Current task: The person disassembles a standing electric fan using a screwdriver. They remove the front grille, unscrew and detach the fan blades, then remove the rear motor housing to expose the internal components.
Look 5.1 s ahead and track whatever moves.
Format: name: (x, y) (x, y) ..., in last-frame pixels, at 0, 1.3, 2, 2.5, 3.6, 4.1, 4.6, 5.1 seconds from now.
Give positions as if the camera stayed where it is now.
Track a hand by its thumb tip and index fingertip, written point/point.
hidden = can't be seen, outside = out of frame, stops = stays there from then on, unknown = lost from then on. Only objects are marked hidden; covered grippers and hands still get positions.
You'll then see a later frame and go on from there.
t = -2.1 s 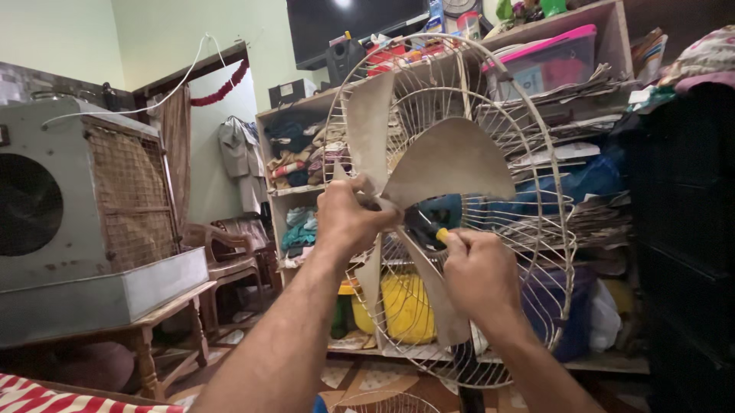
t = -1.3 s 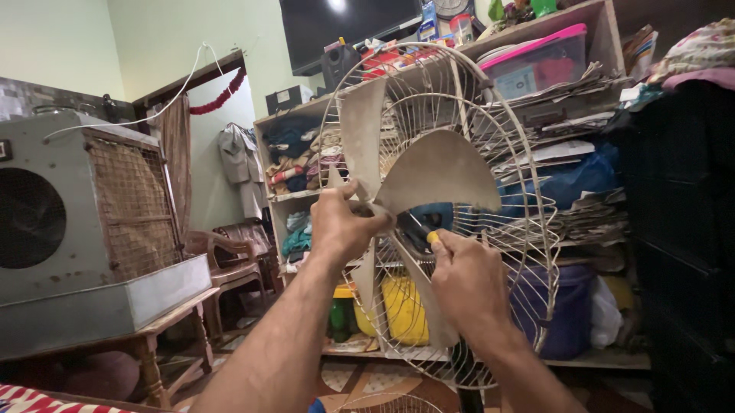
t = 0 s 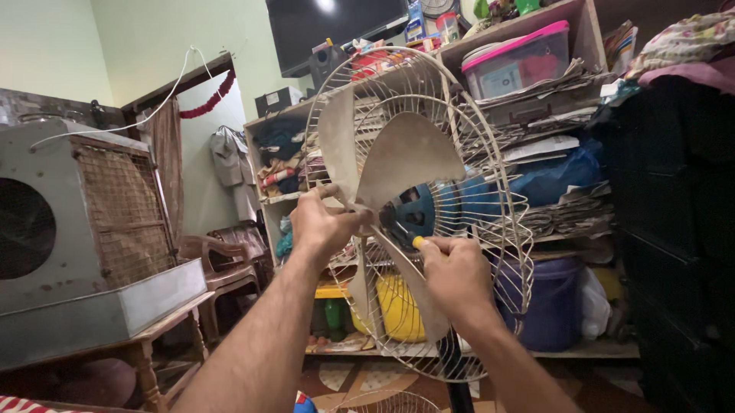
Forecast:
yellow-handled screwdriver: (418, 242) (411, 241) (406, 230) (408, 237) (388, 248) (386, 254) (393, 254) (397, 260)
left hand: (365, 217)/(354, 202) (364, 222)/(334, 189) (365, 220)/(334, 192) (362, 217)/(333, 191) (353, 226)/(332, 191) (352, 220)/(332, 194) (357, 219)/(346, 200) (357, 225)/(332, 191)
right hand: (422, 244)/(425, 244) (413, 246)/(413, 238) (410, 238)/(409, 221) (413, 247)/(413, 240) (390, 266)/(399, 246) (386, 259)/(392, 243) (387, 255)/(389, 249) (401, 262)/(395, 256)

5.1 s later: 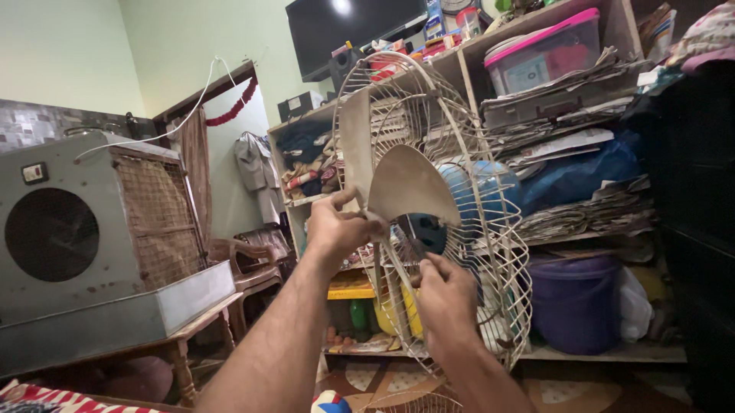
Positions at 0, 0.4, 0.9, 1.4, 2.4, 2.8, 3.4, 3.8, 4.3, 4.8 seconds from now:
yellow-handled screwdriver: (420, 262) (425, 264) (426, 269) (427, 275) (418, 299) (418, 295) (419, 287) (428, 286) (439, 285) (441, 285)
left hand: (380, 227)/(354, 193) (377, 224)/(359, 195) (391, 232)/(370, 232) (416, 245)/(402, 256) (399, 260)/(401, 268) (402, 267)/(399, 273) (390, 258)/(384, 261) (464, 251)/(352, 222) (440, 287)/(374, 238) (445, 291)/(381, 240)
right hand: (425, 264)/(418, 258) (427, 272)/(421, 268) (431, 272)/(418, 277) (429, 283)/(417, 281) (426, 298)/(415, 299) (424, 301)/(413, 309) (426, 295)/(418, 288) (409, 298)/(417, 274) (440, 291)/(442, 282) (439, 294)/(440, 287)

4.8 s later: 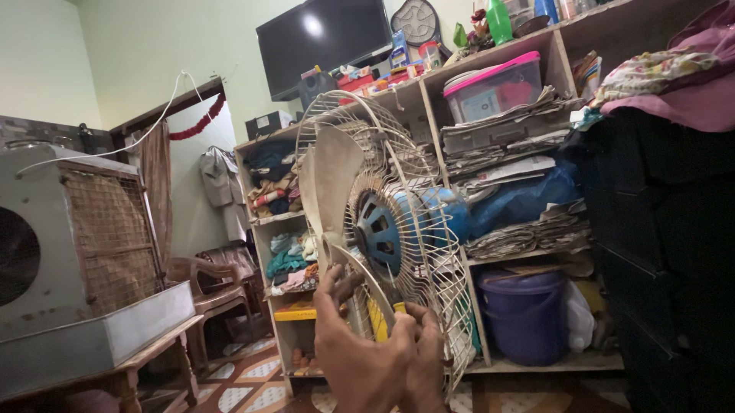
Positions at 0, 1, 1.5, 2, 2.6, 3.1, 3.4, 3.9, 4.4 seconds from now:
standing electric fan: (385, 239) (380, 241) (388, 230) (442, 223) (414, 230) (417, 232) (420, 236) stops
yellow-handled screwdriver: (400, 307) (396, 311) (395, 313) (494, 295) hidden hidden hidden (405, 325) (416, 314)
left hand: (398, 317)/(335, 267) (412, 310)/(341, 271) (344, 287)/(321, 270) (400, 287)/(359, 264) (374, 309)/(366, 266) (376, 291)/(381, 262) (372, 282)/(378, 259) (366, 276)/(376, 254) (363, 303)/(378, 258)
right hand: (397, 317)/(399, 309) (411, 314)/(393, 319) (403, 331)/(405, 320) (490, 296)/(493, 289) (412, 316)/(408, 284) (398, 309)/(396, 283) (383, 318)/(399, 273) (403, 337)/(413, 318) (411, 314)/(428, 285)

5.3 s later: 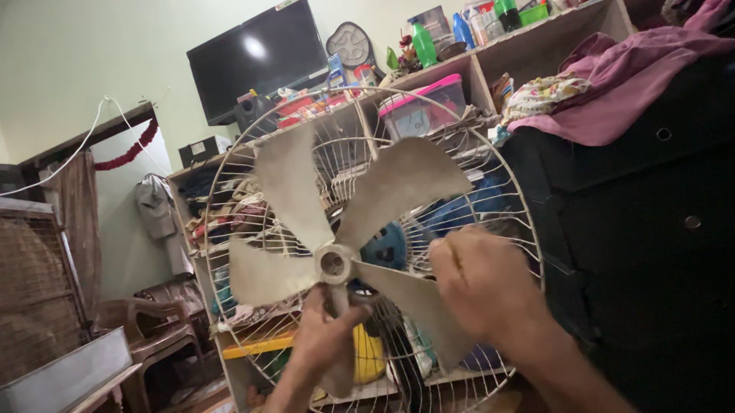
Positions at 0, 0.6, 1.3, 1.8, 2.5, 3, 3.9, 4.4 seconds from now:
yellow-handled screwdriver: (452, 252) (420, 287) (428, 276) (421, 286) (401, 251) (380, 260) (351, 326) (292, 377)
left hand: (363, 310)/(339, 286) (357, 315)/(344, 286) (354, 310)/(328, 275) (345, 309)/(330, 273) (337, 329)/(319, 265) (315, 320)/(312, 264) outside outside
right hand: (438, 242)/(449, 263) (421, 270)/(409, 293) (427, 255)/(426, 286) (417, 269)/(415, 299) (402, 233)/(386, 247) (385, 248)/(374, 259) (351, 342)/(358, 338) (294, 383)/(305, 391)

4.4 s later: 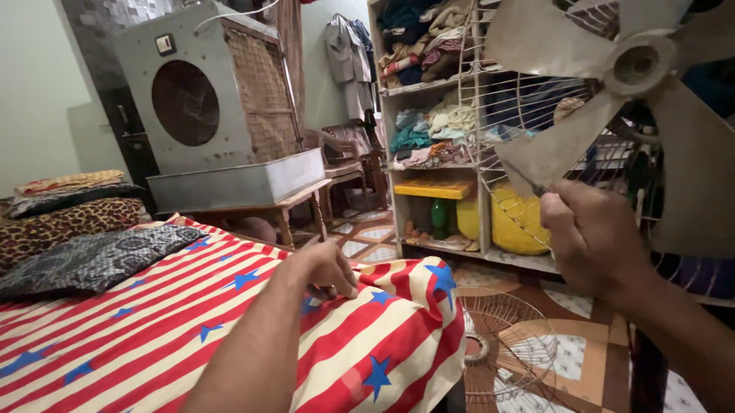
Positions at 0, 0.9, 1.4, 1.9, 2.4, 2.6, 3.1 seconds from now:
yellow-handled screwdriver: (543, 194) (576, 206) (558, 228) (546, 246) (577, 242) (571, 240) (545, 252)
left hand: (354, 293)/(354, 285) (377, 262)/(369, 248) (426, 233)/(417, 239) (519, 245)/(511, 240) (551, 241)/(552, 238) (548, 243)/(550, 239) (368, 226)/(365, 228)
right hand: (551, 197)/(549, 213) (586, 214)/(583, 230) (568, 231)/(568, 256) (546, 248)/(548, 270) (563, 243)/(554, 253) (559, 243)/(555, 253) (532, 259)/(532, 274)

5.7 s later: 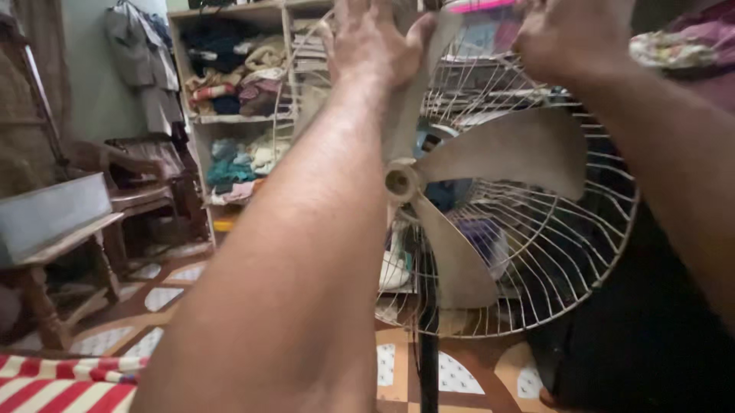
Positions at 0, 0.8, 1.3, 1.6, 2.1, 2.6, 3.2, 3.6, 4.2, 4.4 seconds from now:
standing electric fan: (436, 178) (425, 170) (408, 174) (405, 169) (400, 171) (351, 181) (328, 171) (333, 166) (376, 164) (378, 160)
yellow-handled screwdriver: (531, 11) outside outside outside outside (355, 7) (406, 71) (419, 93) (485, 80) (490, 73)
left hand: (423, 12)/outside (380, 51)/outside (366, 46)/outside (354, 55)/outside (347, 40)/outside outside (288, 3)/outside (283, 11)/(277, 1) (316, 29)/outside (314, 22)/outside
right hand: (526, 11)/(530, 7) (504, 0)/outside (476, 2)/outside outside/(486, 2) outside/(466, 9) (324, 18)/(339, 31) (378, 89)/(403, 86) (393, 129)/(427, 114) (467, 118)/(465, 115) (467, 112)/(467, 112)

